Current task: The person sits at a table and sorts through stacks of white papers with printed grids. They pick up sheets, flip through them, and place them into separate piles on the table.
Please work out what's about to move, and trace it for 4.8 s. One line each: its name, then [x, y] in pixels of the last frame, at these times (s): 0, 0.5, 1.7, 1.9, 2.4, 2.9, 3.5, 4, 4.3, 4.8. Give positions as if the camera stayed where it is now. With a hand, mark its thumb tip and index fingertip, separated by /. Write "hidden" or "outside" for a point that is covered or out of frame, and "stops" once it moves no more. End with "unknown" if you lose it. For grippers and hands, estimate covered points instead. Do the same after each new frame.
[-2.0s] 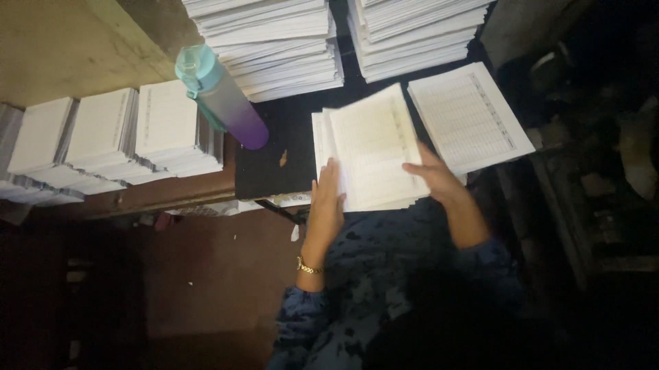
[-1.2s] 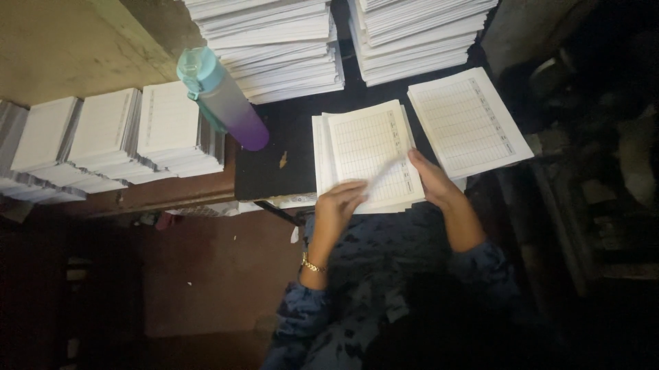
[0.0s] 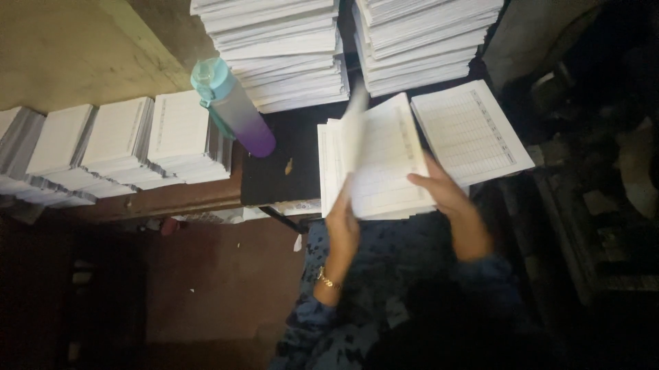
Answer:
bundle of white grid-printed sheets: [387, 156] [398, 152] [377, 164] [383, 158] [407, 146] [377, 164] stops
left hand: [347, 204]/[351, 185] [386, 234]/[359, 178] [363, 210]/[361, 182] [348, 204]/[355, 189] [386, 234]/[356, 179] [379, 222]/[368, 190] [368, 207]/[365, 205] [369, 205]/[362, 200] [370, 203]/[358, 198] [369, 213]/[361, 175]
right hand: [405, 177]/[413, 144] [424, 173]/[433, 140] [402, 170]/[406, 153] [406, 176]/[413, 146] [439, 169]/[445, 137] [400, 177]/[403, 152] [412, 161]/[400, 155] [418, 159]/[397, 161] [417, 160]/[397, 163] [411, 162]/[402, 151]

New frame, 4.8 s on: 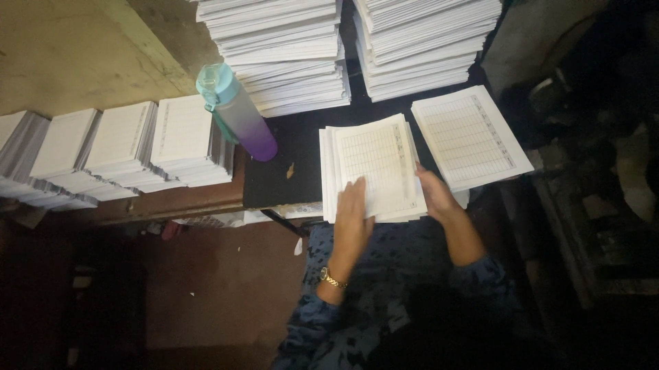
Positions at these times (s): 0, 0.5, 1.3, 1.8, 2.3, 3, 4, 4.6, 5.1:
bundle of white grid-printed sheets: [379, 169] [406, 148] [381, 168] stops
left hand: [370, 216]/[363, 179] [348, 212]/[351, 210] [383, 227]/[377, 195] [378, 217]/[377, 202] [371, 203]/[367, 197] [378, 209]/[370, 203] [423, 201]/[412, 200] [418, 202]/[412, 197] [375, 201]/[362, 188]
right hand: [412, 166]/[403, 155] [427, 175]/[437, 140] [400, 185]/[409, 154] [417, 163]/[410, 158] [421, 163]/[406, 161] [411, 174]/[408, 155] [404, 178]/[406, 155] [407, 186]/[410, 156] [396, 189]/[407, 154]

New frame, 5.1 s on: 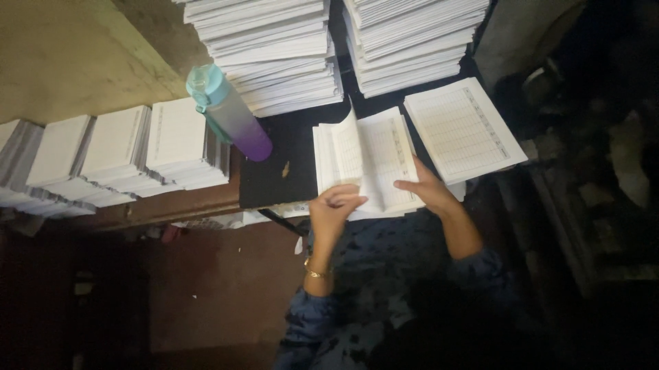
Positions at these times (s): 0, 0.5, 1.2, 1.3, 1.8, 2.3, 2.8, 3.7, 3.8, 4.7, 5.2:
bundle of white grid-printed sheets: [378, 162] [371, 165] [372, 168] [373, 167] [374, 169] [374, 165] [375, 166] [377, 165] [372, 169] [373, 168] [424, 140]
left hand: [369, 199]/[357, 186] [362, 208]/[346, 181] [386, 326]/[409, 307] [398, 241]/[390, 234] [391, 202]/[389, 196] [385, 199]/[372, 197] [352, 205]/[352, 184] [379, 231]/[342, 177] [381, 226]/[361, 184] [356, 201]/[352, 197] [331, 210]/[328, 208]
right hand: [391, 186]/[401, 151] [387, 187]/[404, 148] [382, 195]/[402, 154] [383, 191]/[402, 151] [393, 189]/[406, 151] [396, 178]/[407, 151] [403, 175]/[407, 151] [397, 184]/[410, 146] [388, 189]/[401, 152] [403, 171]/[401, 154] [449, 170]/[457, 130]

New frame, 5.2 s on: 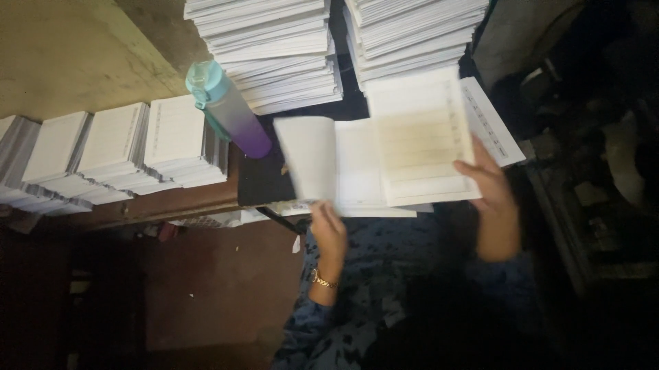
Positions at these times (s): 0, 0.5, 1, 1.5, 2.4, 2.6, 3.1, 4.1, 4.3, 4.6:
bundle of white grid-printed sheets: [424, 137] [381, 164] [381, 168] [381, 165] [377, 166] [377, 168] [376, 166] [376, 164] [391, 155] [438, 138]
left hand: [331, 207]/[329, 205] [362, 222]/[346, 188] [379, 212]/[376, 203] [363, 204]/[346, 183] [380, 224]/[372, 189] [377, 221]/[372, 198] [367, 203]/[364, 200] [368, 212]/[357, 179] [333, 207]/[336, 201] [375, 217]/[363, 185]
right hand: [449, 166]/[458, 126] [397, 181]/[408, 148] [414, 163]/[408, 150] [397, 183]/[409, 150] [393, 183]/[404, 149] [398, 174]/[405, 149] [398, 173]/[403, 150] [395, 183]/[407, 148] [411, 179]/[423, 143] [460, 170]/[475, 128]

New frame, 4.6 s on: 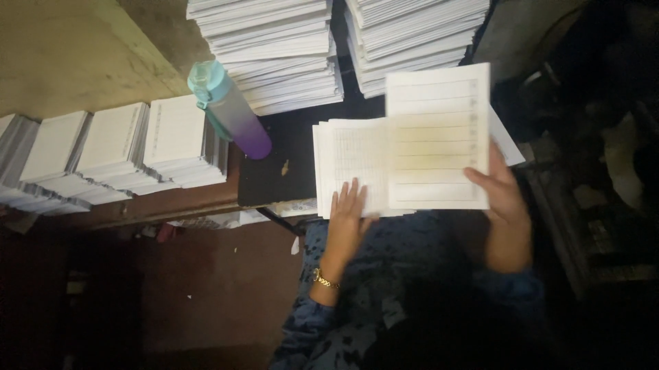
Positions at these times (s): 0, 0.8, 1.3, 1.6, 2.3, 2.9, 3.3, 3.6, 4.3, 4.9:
bundle of white grid-printed sheets: [438, 139] [371, 168] [382, 158] [425, 140] [371, 167] [381, 165] [411, 143] [371, 167] [374, 168] [427, 142]
left hand: [374, 218]/[362, 185] [373, 218]/[369, 199] [321, 206]/[325, 214] [360, 217]/[359, 182] [374, 221]/[368, 196] [338, 205]/[338, 186] [380, 227]/[361, 184] [377, 225]/[366, 187] [356, 206]/[354, 198] [351, 211]/[351, 179]
right hand: [459, 171]/[474, 130] [401, 171]/[402, 154] [408, 179]/[414, 147] [449, 166]/[457, 123] [393, 175]/[398, 151] [399, 181]/[408, 151] [435, 169]/[446, 134] [390, 184]/[397, 151] [399, 176]/[400, 154] [449, 168]/[458, 129]

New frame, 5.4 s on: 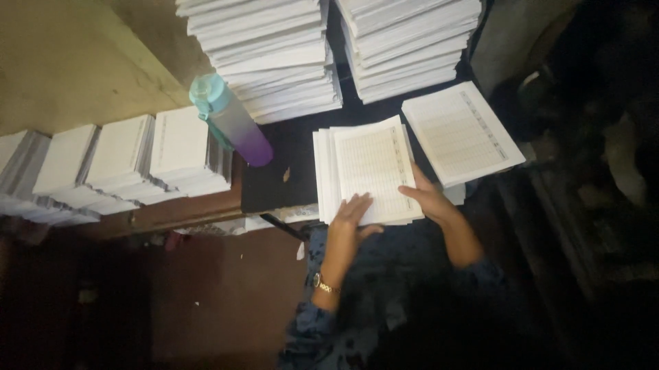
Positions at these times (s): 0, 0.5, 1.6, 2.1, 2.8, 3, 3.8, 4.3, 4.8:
bundle of white grid-printed sheets: [377, 172] [376, 174] [376, 174] [392, 163] [376, 173] stops
left hand: [384, 234]/[371, 197] [377, 223]/[373, 207] [363, 208]/[356, 206] [337, 214]/[343, 215] [383, 236]/[374, 202] [377, 229]/[372, 204] [369, 215]/[372, 210] [372, 212]/[368, 211] [377, 217]/[366, 206]
right hand: [396, 189]/[404, 157] [408, 171]/[402, 159] [415, 170]/[402, 160] [418, 187]/[424, 154] [395, 192]/[404, 160] [398, 183]/[403, 159] [421, 164]/[399, 158] stops

